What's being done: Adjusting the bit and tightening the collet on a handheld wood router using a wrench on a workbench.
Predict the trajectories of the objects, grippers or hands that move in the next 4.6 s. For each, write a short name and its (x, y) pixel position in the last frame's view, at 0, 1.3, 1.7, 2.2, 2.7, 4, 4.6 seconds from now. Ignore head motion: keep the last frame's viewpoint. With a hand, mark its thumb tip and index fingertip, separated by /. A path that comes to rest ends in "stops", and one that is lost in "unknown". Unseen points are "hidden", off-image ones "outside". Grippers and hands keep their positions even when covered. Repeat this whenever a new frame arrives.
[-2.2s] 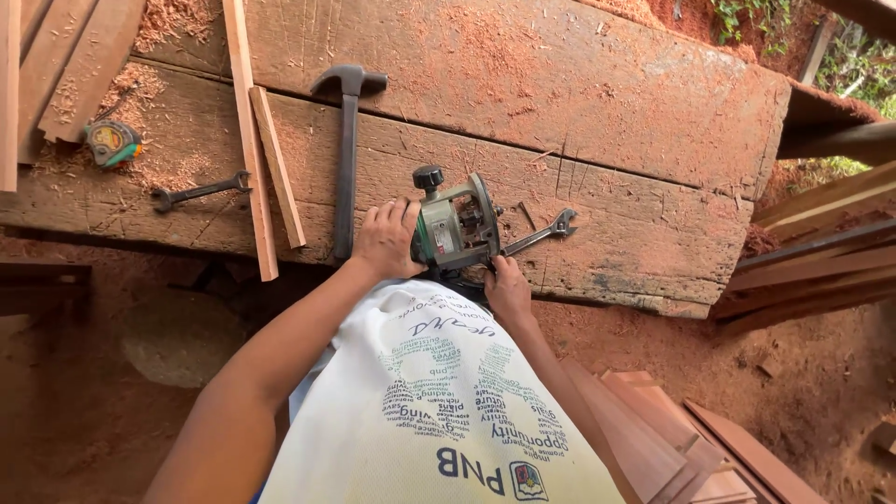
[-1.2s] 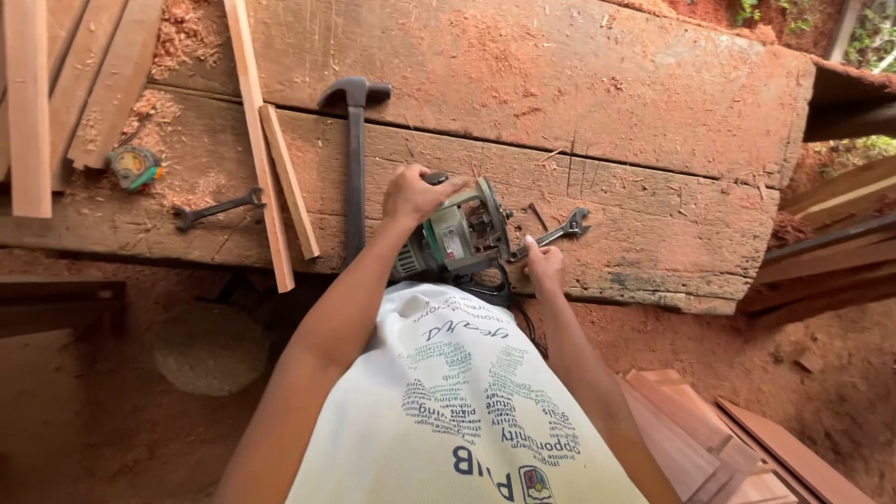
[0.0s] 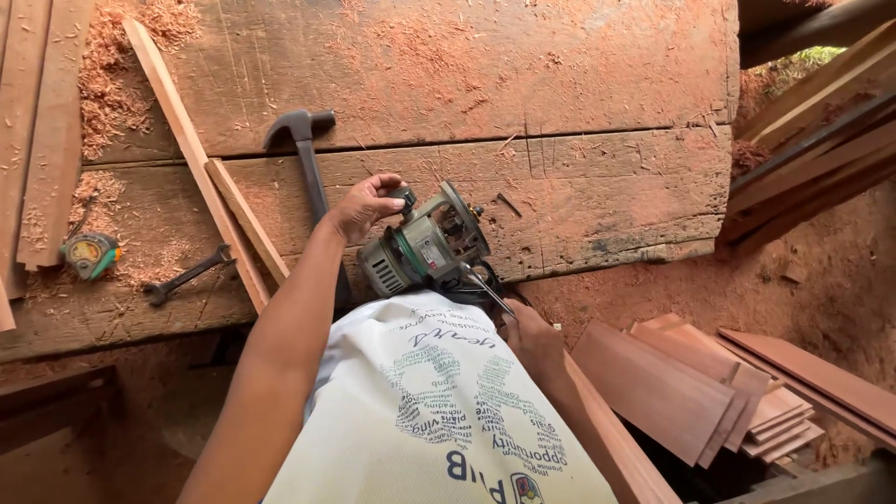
silver adjustable wrench: (489, 291) (447, 263) (447, 263) (447, 263) (447, 263) (415, 255) (450, 274)
dark open-ended wrench: (189, 276) (189, 276) (203, 263) (376, 237) (517, 263) (474, 269) (457, 275)
left hand: (402, 205)/(403, 181) (345, 207)/(346, 196) (233, 257)/(233, 240) (373, 208)/(374, 199) (474, 315)/(470, 300) (474, 264)/(476, 263) (498, 315)/(494, 305)
right hand: (508, 315)/(507, 301) (511, 271)/(519, 258) (553, 260)/(555, 255) (471, 256)/(465, 230) (565, 296)/(556, 283) (503, 277)/(504, 262) (482, 281)/(485, 263)

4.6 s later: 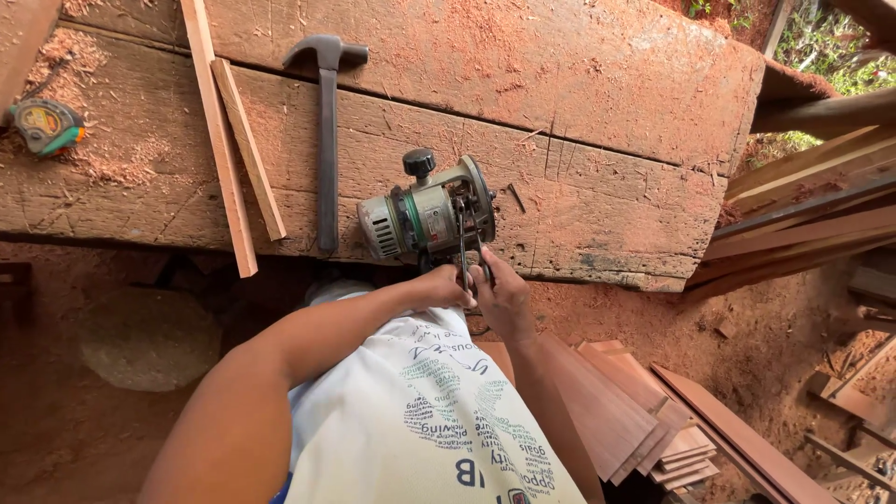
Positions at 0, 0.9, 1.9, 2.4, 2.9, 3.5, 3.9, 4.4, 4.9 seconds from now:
silver adjustable wrench: (463, 252) (443, 244) (421, 265) (438, 266) (447, 270) (469, 270) (519, 260) (496, 225) (498, 221)
dark open-ended wrench: (483, 258) (463, 245) (471, 227) (458, 209) (457, 195) (552, 267) (506, 304) (513, 309) (506, 292)
left hand: (475, 302)/(472, 292) (479, 294)/(478, 309) (486, 292)/(482, 288) (481, 310)/(477, 296) (476, 315)/(472, 292) (470, 300)/(448, 254) (462, 285)/(464, 270) (433, 168)/(432, 167) (443, 162)/(440, 168)
right hand: (478, 267)/(485, 249) (461, 270)/(471, 253) (491, 213)/(497, 220) (469, 167)/(482, 187) (453, 153)/(472, 172) (569, 297)/(569, 282) (507, 329)/(509, 313) (502, 324)/(506, 310) (494, 311)/(502, 298)

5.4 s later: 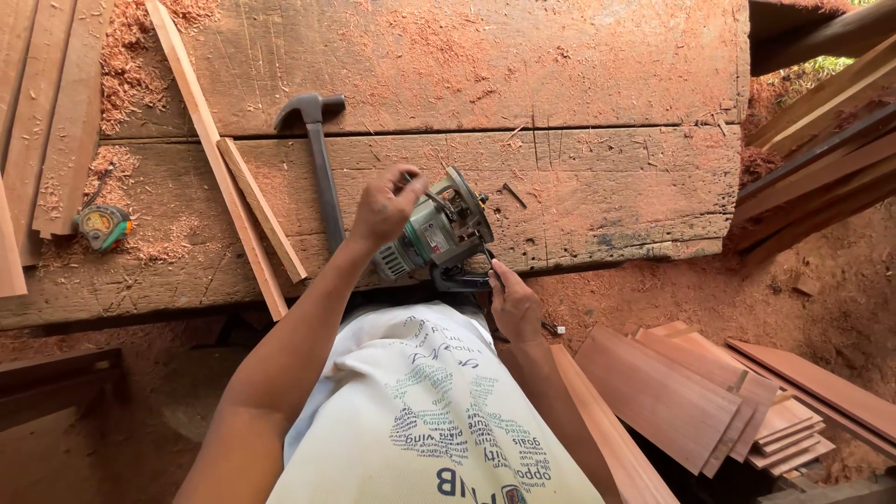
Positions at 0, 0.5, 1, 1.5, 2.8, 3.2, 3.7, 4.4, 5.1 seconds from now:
green and grey wood router: (430, 232) (430, 232) (422, 239) (430, 215) (403, 196) (402, 198) (417, 199) stops
silver adjustable wrench: (427, 193) (441, 216) (434, 203) (436, 208) (442, 212) (445, 212) (457, 221) (436, 208) hidden
dark open-ended wrench: (490, 258) (488, 256) (480, 254) (473, 247) (460, 217) (462, 217) (473, 216) (453, 210) (450, 172)
left hand: (419, 178)/(418, 180) (444, 197)/(442, 211) (437, 191)/(440, 209) (443, 215)/(443, 222) (449, 219)/(446, 226) (457, 235)/(450, 230) (466, 228)/(475, 236) (424, 184)/(427, 180) (396, 106)/(423, 124)
right hand: (494, 275)/(494, 261) (497, 261)/(486, 254) (485, 265)/(480, 258) (480, 252)/(471, 267) (465, 227)/(460, 242) (467, 229)/(462, 242) (479, 235)/(469, 230) (447, 234)/(454, 230) (449, 113)/(458, 138)

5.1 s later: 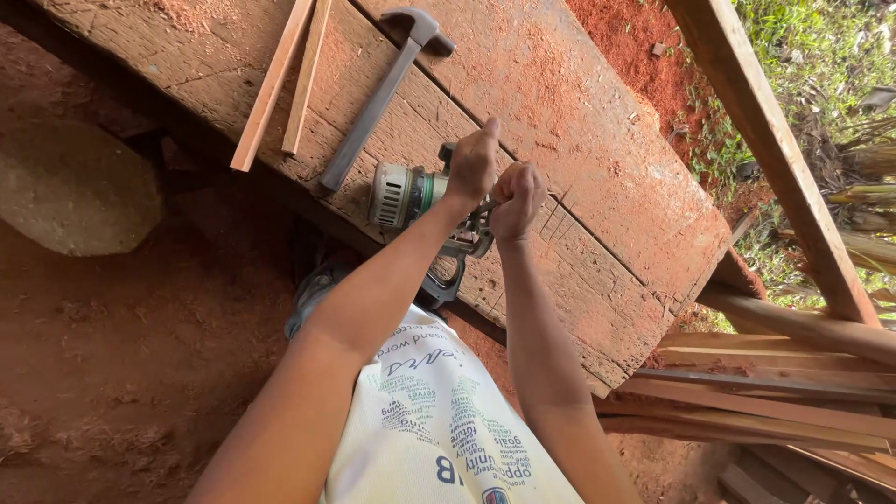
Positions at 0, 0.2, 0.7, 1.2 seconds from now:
left hand: (492, 122)/(496, 154) (500, 121)/(505, 150) (478, 129)/(484, 131) (475, 119)/(478, 137)
right hand: (531, 165)/(516, 188) (532, 157)/(507, 185) (534, 136)/(511, 170) (522, 115)/(496, 148)

